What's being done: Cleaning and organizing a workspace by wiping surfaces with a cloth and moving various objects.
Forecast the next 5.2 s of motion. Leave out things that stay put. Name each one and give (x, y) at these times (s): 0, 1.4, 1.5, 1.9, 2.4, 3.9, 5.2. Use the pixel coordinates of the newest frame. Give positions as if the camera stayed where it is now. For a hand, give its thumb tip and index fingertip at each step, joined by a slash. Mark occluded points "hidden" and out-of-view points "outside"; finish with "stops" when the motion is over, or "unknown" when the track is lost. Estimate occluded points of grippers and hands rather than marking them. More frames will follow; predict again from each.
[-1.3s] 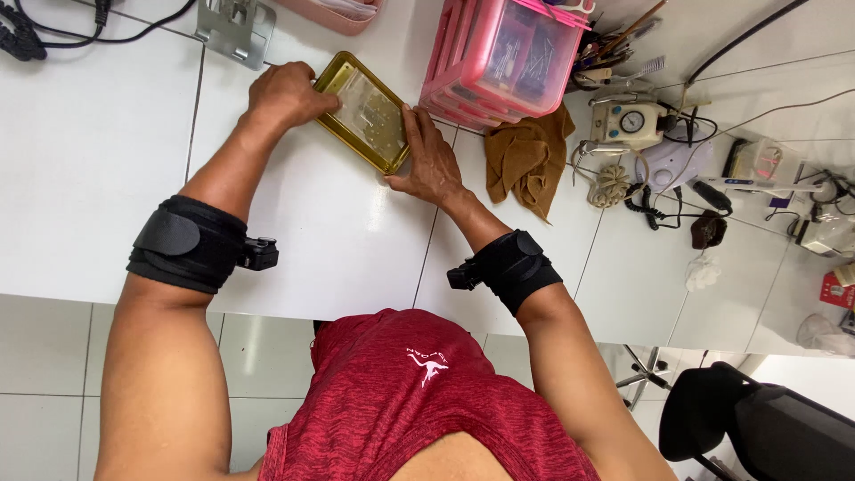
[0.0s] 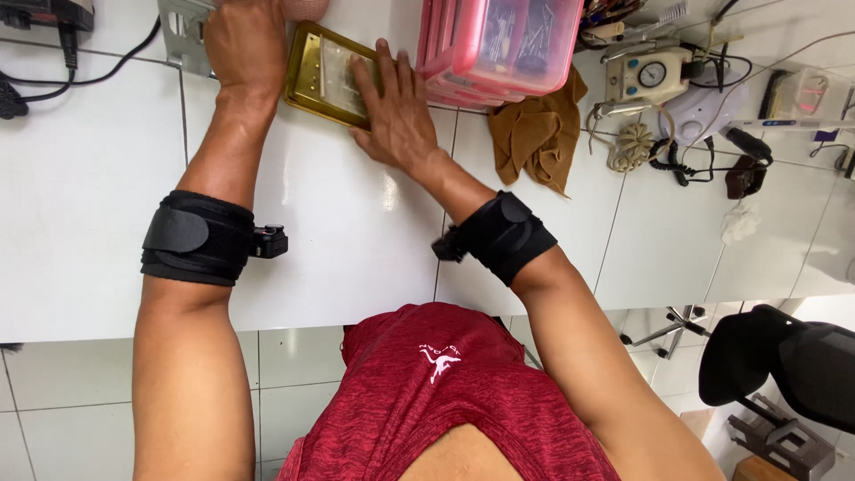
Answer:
gold rectangular tin tray: (334, 77) (386, 40) (402, 49) stops
brown cloth: (537, 136) (537, 136) (537, 136) (546, 125) (553, 129) hidden hidden
translucent pink basket: (302, 8) (294, 7) outside stops
left hand: outside/(265, 12) (301, 34)/outside (306, 51)/outside (439, 126)/(424, 89) (458, 104)/(438, 82) (489, 153)/(483, 137) (582, 120)/(580, 87)
right hand: (353, 136)/(354, 65) (357, 119)/(352, 60) (383, 163)/(381, 123) (512, 125)/(557, 100) (515, 131)/(541, 93) (562, 196)/(565, 164) (568, 227)/(578, 199)

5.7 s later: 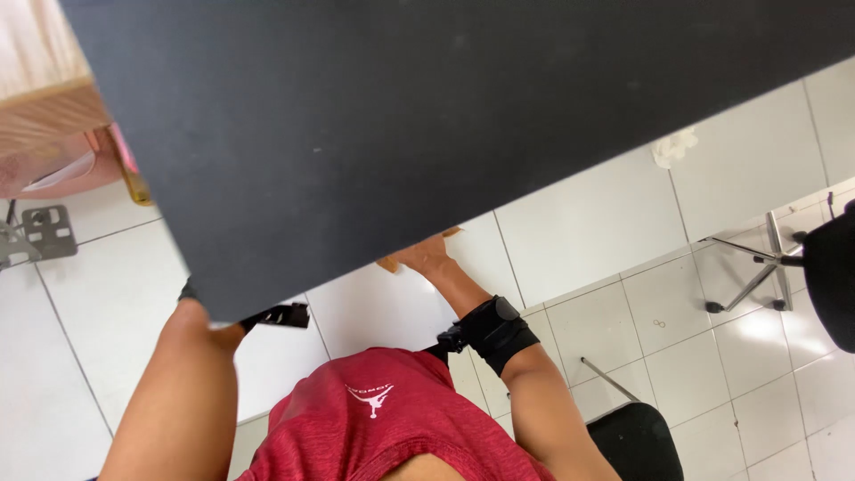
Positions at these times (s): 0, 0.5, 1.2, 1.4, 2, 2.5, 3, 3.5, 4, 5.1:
brown cloth: (398, 259) hidden hidden hidden hidden (378, 152) (407, 242) (419, 246) (413, 207) (267, 307)
black holder cup with pens and tools: hidden (255, 238) (265, 266) (268, 267) (277, 269) (287, 213) (306, 123) hidden hidden hidden
small whitish block: hidden hidden (289, 284) (289, 284) (289, 284) (289, 284) (289, 284) (289, 284) (289, 284) (263, 387)
left hand: (340, 194)/(320, 169) (291, 239)/(258, 211) (280, 268)/(260, 248) (258, 260)/(265, 242) (283, 275)/(269, 252) (298, 240)/(256, 200) (336, 138)/(283, 111) (349, 124)/(312, 99) (313, 230)/(282, 197) (251, 410)/(243, 382)
right hand: (425, 261)/(424, 230) (392, 263)/(394, 231) (361, 202)/(371, 166) (365, 203)/(377, 167) (305, 136)/(323, 99) (328, 170)/(345, 132) (395, 292)/(385, 256) (399, 274)/(391, 256) (390, 237)/(376, 208) (275, 346)/(250, 325)

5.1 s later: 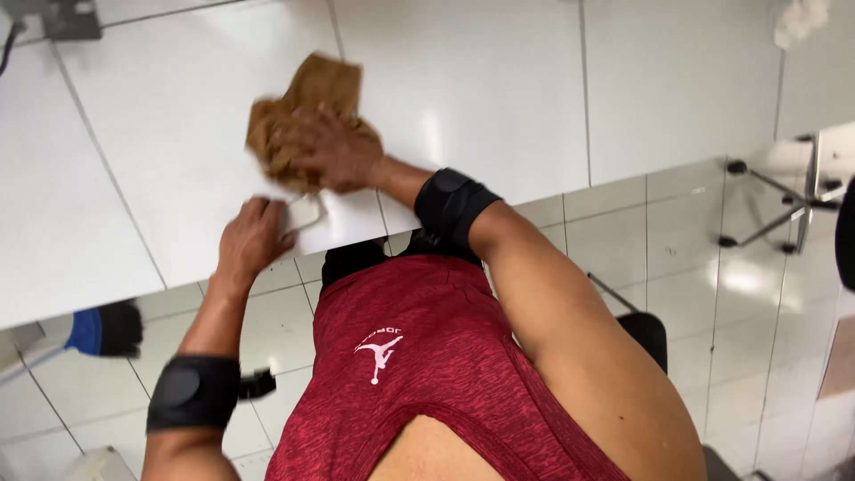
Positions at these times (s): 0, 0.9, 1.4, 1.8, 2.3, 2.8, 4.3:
brown cloth: (310, 123) (618, 115) (558, 66) (421, 43) (406, 62) (331, 194) (724, 79)
small whitish block: (302, 214) outside hidden hidden hidden hidden hidden
left hand: (289, 235)/(281, 202) outside outside (327, 265)/(319, 258) (352, 368)/(345, 364) (351, 398)/(345, 397) (426, 242)/(414, 232)
right hand: (317, 170)/(290, 141) (596, 138)/(601, 112) (522, 94)/(520, 62) (395, 75)/(381, 48) (366, 88)/(361, 56) (339, 167)/(314, 171) (681, 95)/(688, 77)

